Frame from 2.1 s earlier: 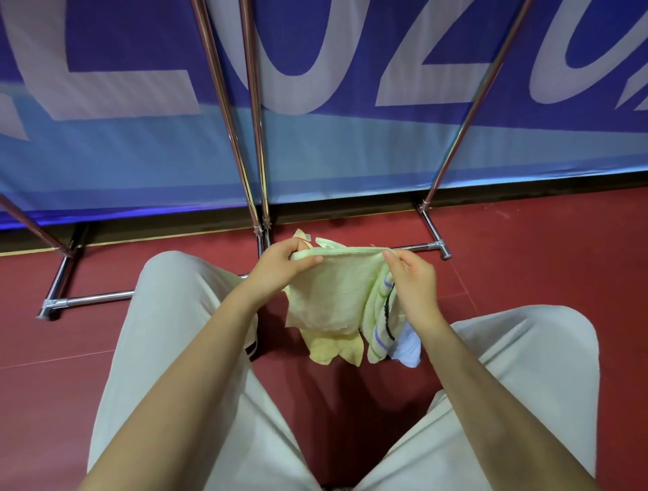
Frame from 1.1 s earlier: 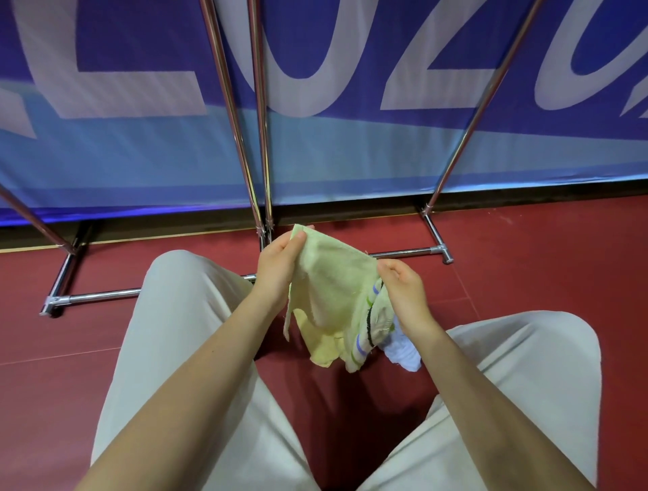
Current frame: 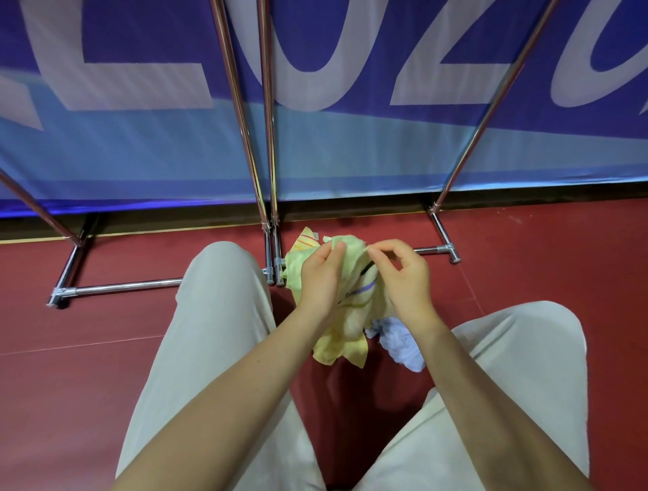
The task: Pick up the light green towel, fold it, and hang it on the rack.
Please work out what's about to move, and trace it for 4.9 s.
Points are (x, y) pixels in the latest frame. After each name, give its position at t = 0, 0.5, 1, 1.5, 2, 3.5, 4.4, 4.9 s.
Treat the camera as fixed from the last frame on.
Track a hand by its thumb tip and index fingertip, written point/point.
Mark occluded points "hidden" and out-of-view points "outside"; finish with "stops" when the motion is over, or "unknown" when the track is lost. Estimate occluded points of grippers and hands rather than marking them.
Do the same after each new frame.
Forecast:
light green striped towel: (354, 286) (361, 296) (366, 300) (343, 297) (292, 300) (348, 273) (358, 293) (370, 289)
left hand: (347, 240)/(351, 259) (360, 246)/(365, 263) (363, 251)/(377, 244) (327, 232)/(339, 239) (236, 211)/(254, 209) (243, 227)/(256, 231) (296, 249)/(304, 247) (355, 242)/(366, 242)
right hand: (371, 251)/(367, 253) (373, 249)/(373, 255) (374, 249)/(378, 256) (357, 269)/(357, 262) (343, 320)/(349, 334) (439, 229)/(430, 229) (420, 255)/(414, 257) (391, 248)/(386, 261)

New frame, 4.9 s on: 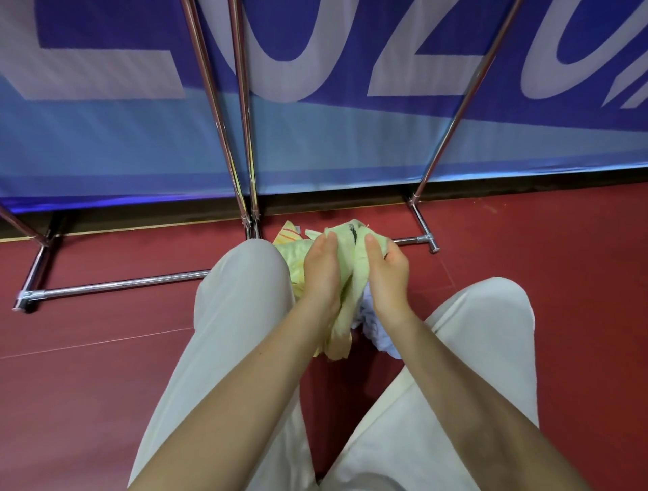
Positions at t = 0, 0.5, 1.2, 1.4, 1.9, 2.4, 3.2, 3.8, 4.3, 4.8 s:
light green striped towel: (350, 278) (343, 268) (346, 290) (343, 294) (303, 293) (299, 292) (306, 262) (326, 289) (349, 261) (351, 293)
left hand: (334, 233)/(345, 233) (332, 242)/(343, 242) (340, 242)/(351, 254) (337, 240)/(342, 257) (291, 231)/(303, 234) (293, 256)/(296, 263) (259, 230)/(275, 234) (304, 236)/(317, 243) (315, 225)/(322, 230) (314, 224)/(324, 241)
right hand: (370, 238)/(365, 251) (351, 247)/(355, 234) (355, 247)/(356, 247) (352, 249)/(353, 249) (328, 268)/(331, 265) (324, 270)/(320, 261) (340, 234)/(345, 246) (334, 242)/(345, 250) (382, 236)/(377, 241) (361, 244)/(374, 250)

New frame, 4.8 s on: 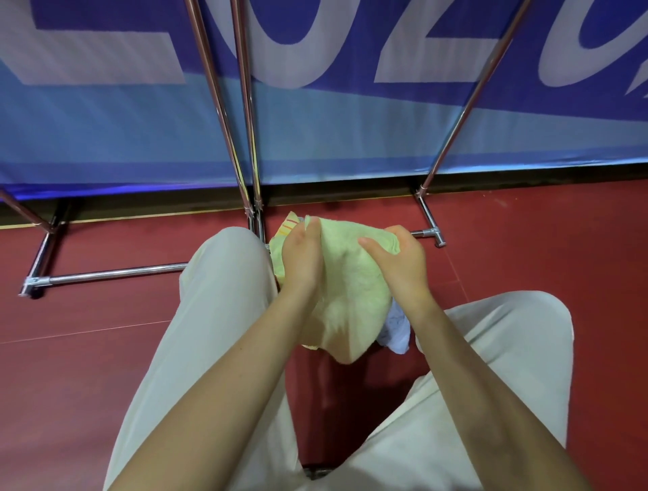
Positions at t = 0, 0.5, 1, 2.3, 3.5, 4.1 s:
light green striped towel: (349, 289) (347, 268) (344, 271) (328, 271) (269, 245) (291, 170)
left hand: (313, 217)/(323, 234) (317, 230)/(324, 240) (328, 232)/(336, 248) (330, 244)/(332, 231) (209, 182)/(231, 178) (188, 96)/(208, 94)
right hand: (361, 238)/(375, 244) (369, 231)/(369, 250) (361, 236)/(361, 232) (338, 238)/(339, 240) (284, 277)/(289, 267) (332, 189)/(333, 190)

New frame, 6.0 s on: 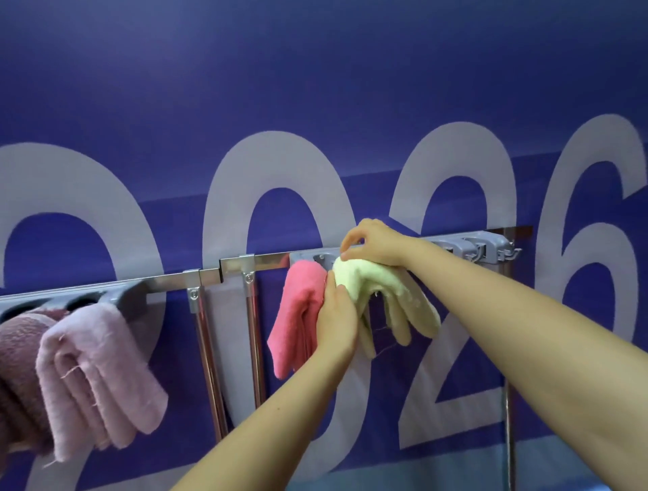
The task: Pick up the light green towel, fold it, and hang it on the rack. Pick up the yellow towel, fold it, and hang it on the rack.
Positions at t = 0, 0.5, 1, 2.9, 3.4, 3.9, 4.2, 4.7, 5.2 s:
light green striped towel: (380, 292) (384, 310) (372, 321) hidden hidden hidden (388, 435) hidden hidden
right hand: (342, 257)/(343, 257) (356, 259)/(341, 267) (376, 287)/(363, 279) unknown

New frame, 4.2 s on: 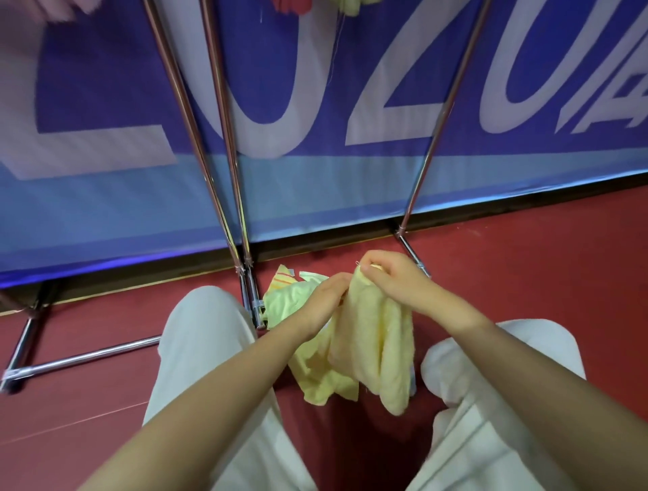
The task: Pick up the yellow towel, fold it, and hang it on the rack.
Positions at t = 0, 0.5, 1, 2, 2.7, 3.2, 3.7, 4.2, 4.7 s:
plain yellow towel: (373, 336) (337, 333) (317, 319) (340, 341) (342, 323) (321, 351) (338, 320) (347, 345) (343, 331)
left hand: (354, 277)/(367, 287) (334, 272)/(343, 276) (278, 271)/(287, 274) (353, 300)/(342, 316) (303, 293)/(311, 302) (332, 285)/(338, 291) (312, 295)/(309, 300) (318, 317)/(316, 312) (304, 302)/(305, 321)
right hand: (362, 266)/(360, 276) (355, 292)/(365, 305) (375, 294)/(365, 301) (383, 284)/(378, 295) (403, 302)/(402, 317) (328, 306)/(332, 315) (377, 272)/(372, 283) (397, 290)/(393, 302) (402, 288)/(400, 299)

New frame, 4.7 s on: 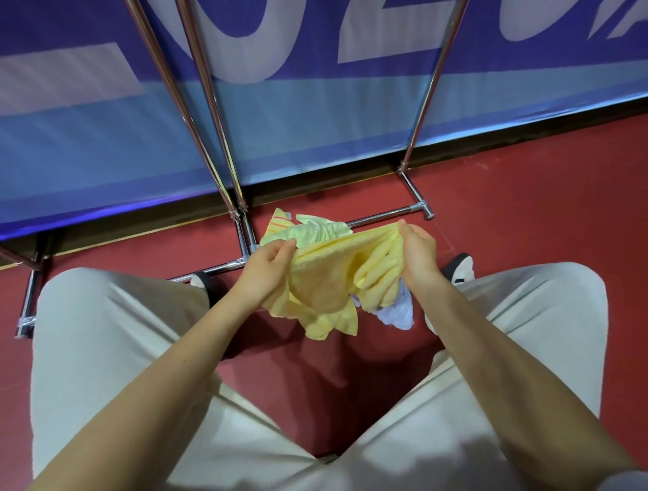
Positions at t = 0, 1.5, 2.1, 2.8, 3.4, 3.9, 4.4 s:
plain yellow towel: (336, 269) (329, 268) (335, 257) (327, 253) (337, 264) (327, 262) (321, 263)
left hand: (293, 241)/(295, 261) (285, 209)/(290, 220) (318, 209)/(331, 207) (306, 201)/(322, 202) (324, 203)/(347, 207) (317, 212)/(335, 223) (297, 201)/(312, 213)
right hand: (399, 224)/(396, 236) (378, 220)/(365, 211) (343, 203)/(331, 204) (332, 200)/(327, 202) (337, 205)/(342, 212) (326, 217)/(330, 219) (331, 236)/(340, 239)

